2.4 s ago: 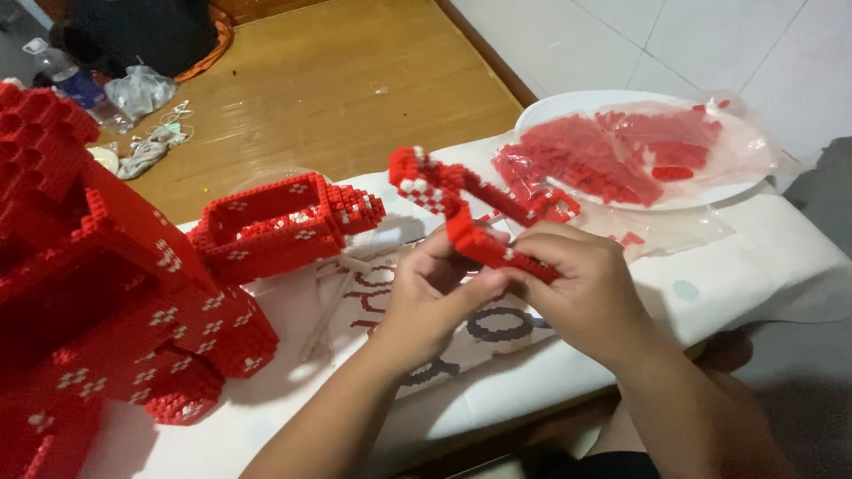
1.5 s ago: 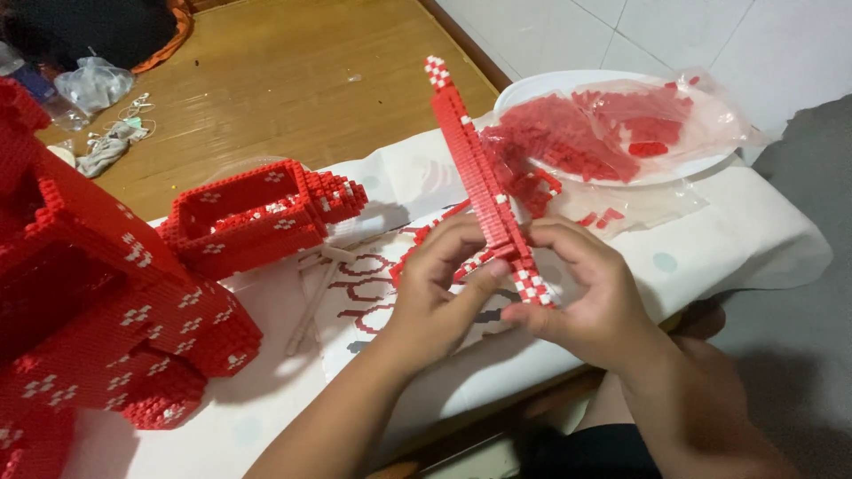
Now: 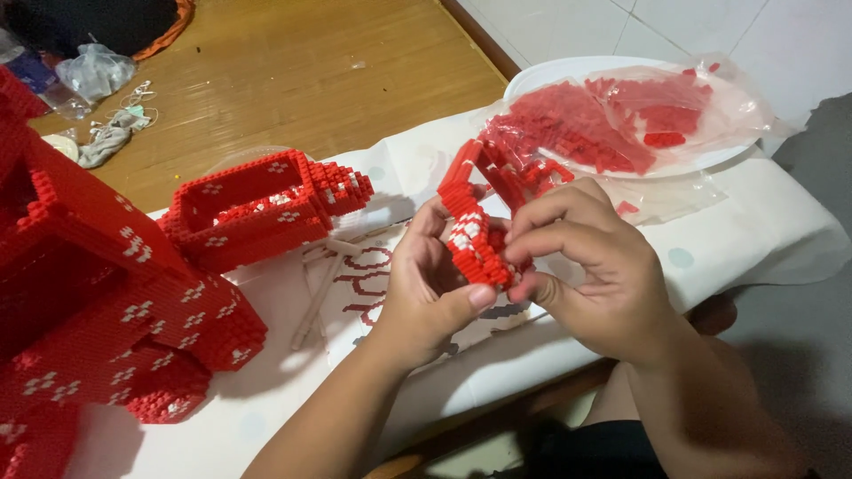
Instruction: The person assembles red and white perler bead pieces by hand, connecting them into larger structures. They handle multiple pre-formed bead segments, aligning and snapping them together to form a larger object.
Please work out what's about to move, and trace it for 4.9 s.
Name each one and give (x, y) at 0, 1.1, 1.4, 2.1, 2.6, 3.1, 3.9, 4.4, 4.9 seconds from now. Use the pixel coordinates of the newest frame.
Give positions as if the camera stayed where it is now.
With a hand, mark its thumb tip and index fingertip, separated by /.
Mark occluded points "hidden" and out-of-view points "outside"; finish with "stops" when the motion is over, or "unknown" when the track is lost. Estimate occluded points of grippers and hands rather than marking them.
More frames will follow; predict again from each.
thick red rectangular bead frame with checkered ends: (482, 213) (489, 229) (490, 229) (485, 222) (488, 224) (493, 227) (482, 214) (453, 178) (445, 187)
left hand: (489, 291)/(481, 198) (479, 274)/(493, 213) (481, 274)/(491, 205) (463, 264)/(469, 196) (484, 270)/(488, 197) (490, 276)/(491, 195) (376, 211)/(445, 184) (457, 223)/(450, 184) (418, 204)/(427, 172)
right hand: (511, 288)/(510, 263) (532, 259)/(512, 250) (539, 255)/(517, 245) (522, 279)/(525, 246) (514, 263)/(516, 251) (514, 259)/(513, 256) (518, 276)/(511, 254) (496, 232)/(494, 212) (509, 257)/(499, 216)

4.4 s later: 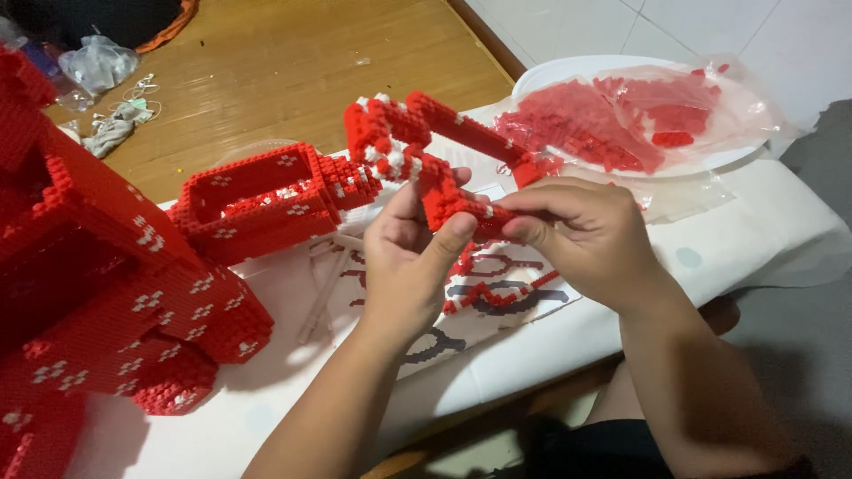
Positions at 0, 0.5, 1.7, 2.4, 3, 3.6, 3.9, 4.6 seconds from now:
thick red rectangular bead frame with checkered ends: (463, 173) (455, 181) (455, 166) (445, 166) (448, 182) (459, 196) (466, 207) (476, 206)
thin red and white bead outline layer: hidden hidden (495, 186) (498, 152) (462, 195) (478, 199) (479, 207) (506, 193)
left hand: (467, 218)/(459, 179) (428, 197)/(437, 166) (486, 222)/(494, 190) (461, 213)/(477, 182) (444, 203)/(467, 175) (439, 193)/(467, 170) (481, 217)/(475, 172) (504, 230)/(503, 185)
right hand: (506, 227)/(503, 208) (518, 253)/(509, 211) (504, 237)/(504, 228) (498, 234)/(504, 222) (476, 282)/(488, 269) (483, 312)/(484, 260) (498, 274)/(506, 251) (513, 237)/(513, 222)

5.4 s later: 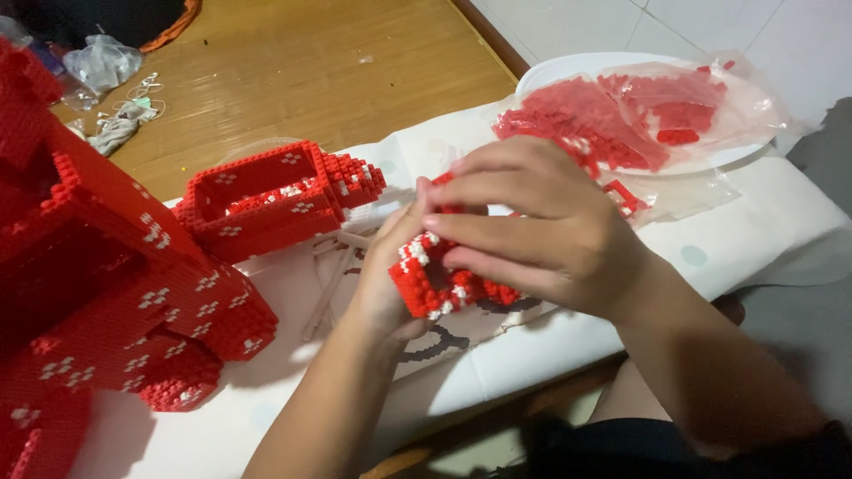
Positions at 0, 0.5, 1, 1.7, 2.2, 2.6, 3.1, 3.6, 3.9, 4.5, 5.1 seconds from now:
thick red rectangular bead frame with checkered ends: (453, 253) (436, 213) (407, 217) (397, 222) (405, 240) (408, 246) (417, 244) (464, 205) (470, 203) (421, 182) (420, 173)
thin red and white bead outline layer: hidden hidden hidden hidden hidden hidden hidden (554, 168) (638, 149) (574, 183) (533, 205)
left hand: (421, 182)/(471, 195) (382, 183)/(434, 160) (372, 218)/(393, 164) (336, 244)/(387, 184) (368, 225)/(414, 177) (370, 226)/(411, 186) (366, 214)/(402, 176) (328, 204)/(365, 173) (322, 204)/(359, 176) (233, 209)/(272, 169) (230, 205)/(275, 167)
right hand: (443, 253)/(432, 223) (441, 188)/(440, 170) (421, 198)/(414, 173) (411, 206)/(408, 179) (393, 224)/(377, 199) (404, 231)/(386, 208) (400, 213)/(384, 201) (524, 56)/(497, 50) (606, 34)/(583, 34) (505, 143)/(531, 151) (463, 207)/(466, 216)

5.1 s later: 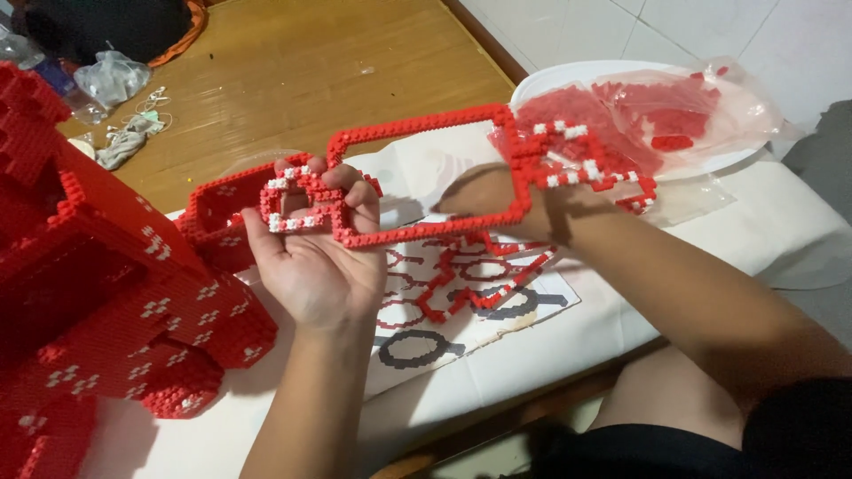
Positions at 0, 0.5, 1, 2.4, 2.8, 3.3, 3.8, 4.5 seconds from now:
thick red rectangular bead frame with checkered ends: (429, 176) (435, 175) (476, 171) (531, 176) (522, 178) (523, 186) (469, 244) (340, 308)
thin red and white bead outline layer: (539, 206) (523, 221) (523, 221) (523, 221) (523, 221) (523, 221) (523, 221) (509, 211)
left hand: (247, 209)/(290, 171) (255, 204)/(319, 162) (292, 197)/(384, 180) (381, 183)/(408, 204) (410, 186)/(408, 185) (424, 202)/(413, 185) (392, 300)/(375, 260) (296, 381)/(240, 351)
right hand: (470, 209)/(474, 218) (584, 161)/(569, 105) (639, 148)/(622, 107) (680, 133)/(651, 128) (638, 142)/(630, 149) (637, 160)/(636, 133) (576, 210)/(564, 175) (632, 181)/(635, 199)

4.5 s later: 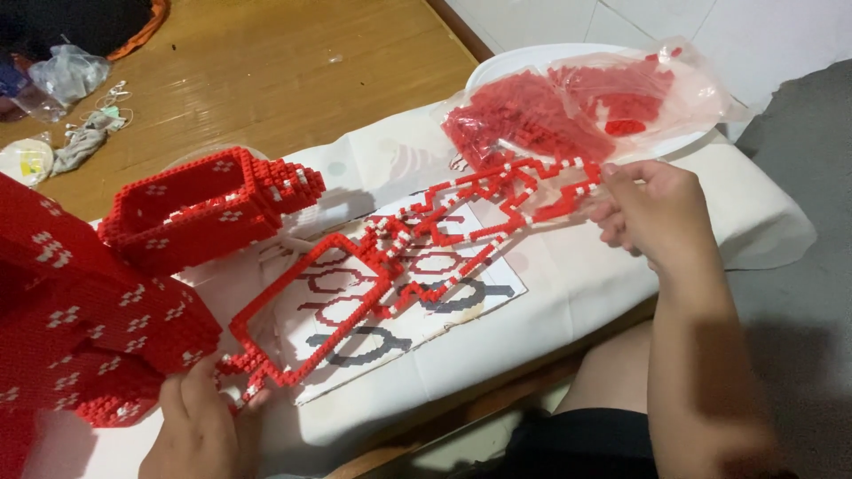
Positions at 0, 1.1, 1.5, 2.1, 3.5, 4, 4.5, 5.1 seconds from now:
thick red rectangular bead frame with checkered ends: (313, 309) (369, 240) (348, 217) (337, 214) stops
thin red and white bead outline layer: (479, 204) (559, 117) (560, 124) (546, 139) (427, 296) (411, 288) (414, 278) (393, 279)
thin red and white bead outline layer: (459, 246) (438, 234) (420, 226) (424, 223) stops
left hand: (269, 385)/(209, 358) (325, 302)/(288, 272) (317, 272)/(272, 249) (308, 272)/(256, 255) (375, 351)/(372, 330) (371, 345)/(357, 310) (372, 337)/(365, 329) (342, 324)/(346, 319)
right hand: (605, 168)/(608, 187) (674, 133)/(676, 148) (680, 140)/(679, 148) (659, 148)/(662, 154) (457, 287)/(454, 279) (434, 263)/(431, 242) (417, 341)/(408, 332) (389, 332)/(377, 328)

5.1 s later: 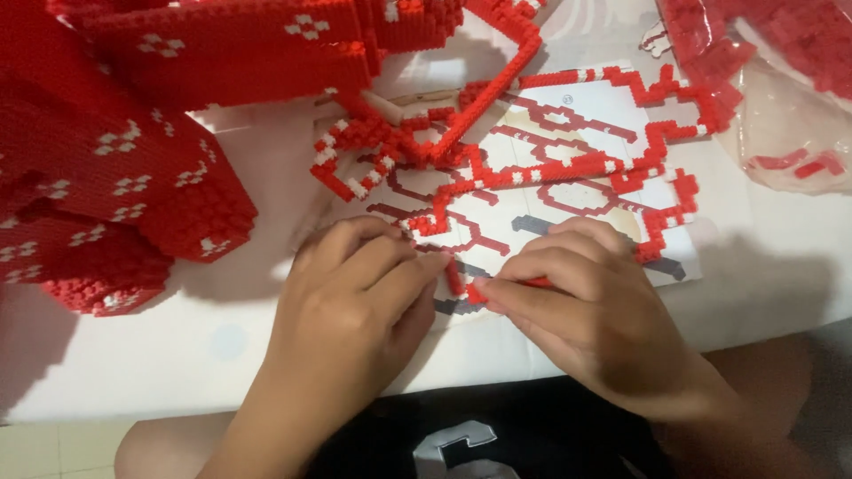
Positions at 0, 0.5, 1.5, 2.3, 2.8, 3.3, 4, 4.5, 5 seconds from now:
thin red and white bead outline layer: (546, 233) (532, 231) (533, 237) (544, 234) (556, 245) (612, 219) (720, 32) (681, 64) (663, 87)
left hand: (429, 268)/(438, 264) (428, 266)/(428, 266) (436, 264)/(416, 285) (442, 292)/(445, 248) (457, 320)/(469, 242) (490, 344)/(407, 182) (768, 168)/(777, 118) (744, 173)/(734, 168) (753, 195)/(730, 164)
right hand: (487, 290)/(478, 285) (481, 288)/(477, 300) (488, 294)/(466, 299) (679, 245)/(692, 208) (677, 263)/(674, 236) (792, 246)/(810, 220) outside outside (827, 161)/(799, 144)

